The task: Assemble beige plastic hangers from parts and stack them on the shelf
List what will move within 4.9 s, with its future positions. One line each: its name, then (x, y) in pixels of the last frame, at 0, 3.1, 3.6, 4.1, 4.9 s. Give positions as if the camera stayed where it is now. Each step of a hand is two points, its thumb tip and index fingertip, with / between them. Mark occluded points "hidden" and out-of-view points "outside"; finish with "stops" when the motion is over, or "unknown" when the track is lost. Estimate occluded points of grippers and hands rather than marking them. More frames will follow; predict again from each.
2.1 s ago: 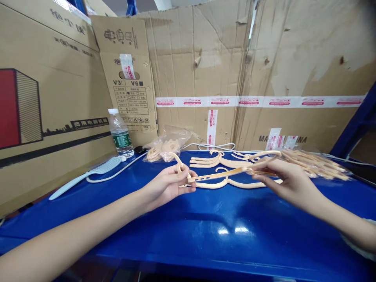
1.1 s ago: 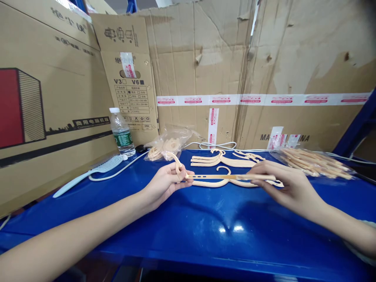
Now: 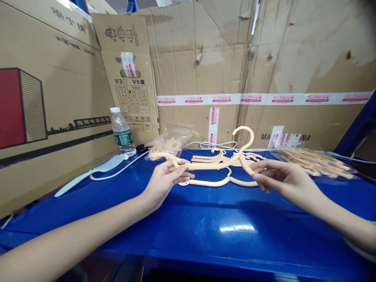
beige plastic hanger body: (234, 161) (232, 178) stops
beige hanger end hook piece: (175, 161) (170, 177) stops
left hand: (190, 165)/(189, 165) (197, 191)/(203, 187) (198, 190)/(203, 186) (197, 191)/(203, 187) (198, 192)/(206, 189)

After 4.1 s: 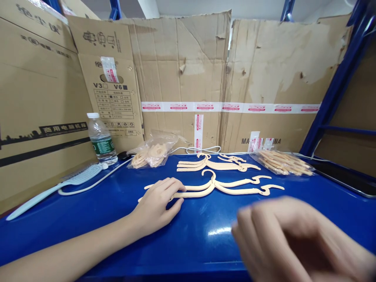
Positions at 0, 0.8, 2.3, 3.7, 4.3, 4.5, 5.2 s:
beige plastic hanger body: (206, 164) (206, 164) (206, 164) (222, 166) (219, 171) (219, 171) (214, 177)
beige hanger end hook piece: (241, 165) (241, 166) (173, 179) (164, 175) (164, 174) (161, 173) (157, 172)
left hand: (180, 198)/(186, 194) (181, 200)/(189, 196) (183, 180)/(180, 188) (180, 183)/(174, 185) (179, 181)/(172, 182) (177, 179)/(170, 180) (175, 178)/(170, 178)
right hand: (262, 240)/(270, 246) (239, 158)/(237, 159) (216, 169)/(214, 171) (235, 174)/(236, 173) (234, 173)/(233, 172) (234, 173)/(234, 172) (235, 176)/(232, 176)

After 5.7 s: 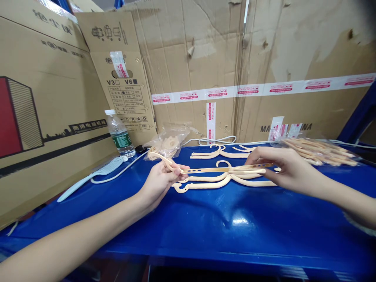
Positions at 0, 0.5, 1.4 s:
beige plastic hanger body: (230, 170) (230, 170) (235, 142)
beige hanger end hook piece: (168, 163) (168, 163) (174, 155)
left hand: (188, 170)/(183, 168) (186, 171)/(179, 168) (197, 189)/(199, 195)

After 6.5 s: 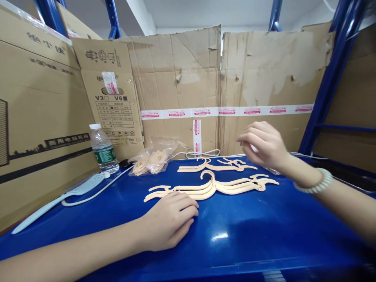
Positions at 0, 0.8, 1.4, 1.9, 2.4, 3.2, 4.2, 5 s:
beige plastic hanger body: (206, 167) (206, 167) (206, 167) (206, 167) (207, 167) (207, 162) (218, 163) (209, 161)
beige hanger end hook piece: (239, 165) (238, 165) (238, 165) (210, 169) (183, 181) (162, 173) (164, 174) (158, 175)
left hand: (192, 219)/(200, 221) (197, 216)/(205, 217) (196, 217)/(205, 219) (198, 200)/(201, 193) (192, 185)/(188, 191) (180, 173)/(177, 174) (178, 177)/(171, 181) (172, 178)/(169, 178)
right hand: (243, 144)/(238, 147) (237, 164)/(240, 166) (237, 163)/(237, 165) (217, 169)/(219, 175) (214, 173)/(214, 177) (226, 169)/(232, 168) (234, 167)/(237, 164) (231, 174)/(230, 173)

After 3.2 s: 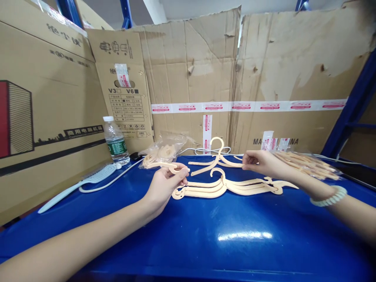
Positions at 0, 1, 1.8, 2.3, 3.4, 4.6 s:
beige plastic hanger body: (218, 159) (232, 160) (222, 158) (232, 148) (228, 180) (227, 178)
beige hanger end hook piece: (172, 168) (174, 169) (168, 170) (178, 162) (177, 183) (180, 177)
left hand: (191, 169)/(187, 169) (188, 173)/(181, 176) (182, 174)/(179, 173) (216, 235)/(226, 227) (214, 233)/(220, 225) (211, 224)/(216, 212)
right hand: (239, 167)/(245, 167) (251, 166)/(253, 164) (247, 174)/(245, 173) (258, 170)/(255, 169) (262, 200)/(261, 199) (261, 194)/(262, 192)

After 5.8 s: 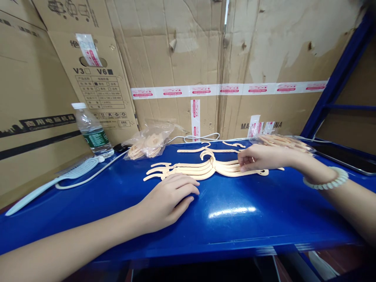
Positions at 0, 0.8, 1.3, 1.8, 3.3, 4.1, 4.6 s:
beige plastic hanger body: (207, 149) (207, 149) (207, 149) (207, 149) (207, 149) (218, 142) (222, 143)
beige hanger end hook piece: (235, 144) (235, 144) (235, 144) (235, 144) (177, 165) (162, 157) (164, 156)
left hand: (192, 198)/(201, 197) (190, 198)/(193, 205) (189, 197)/(197, 203) (192, 200)/(189, 208) (187, 168)/(181, 176) (175, 159)/(172, 163) (176, 159)/(172, 162)
right hand: (240, 171)/(245, 169) (241, 166)/(245, 166) (251, 142)/(246, 141) (250, 150)/(237, 149) (228, 149)/(225, 148) (242, 149)/(243, 148) (246, 151)/(245, 148)

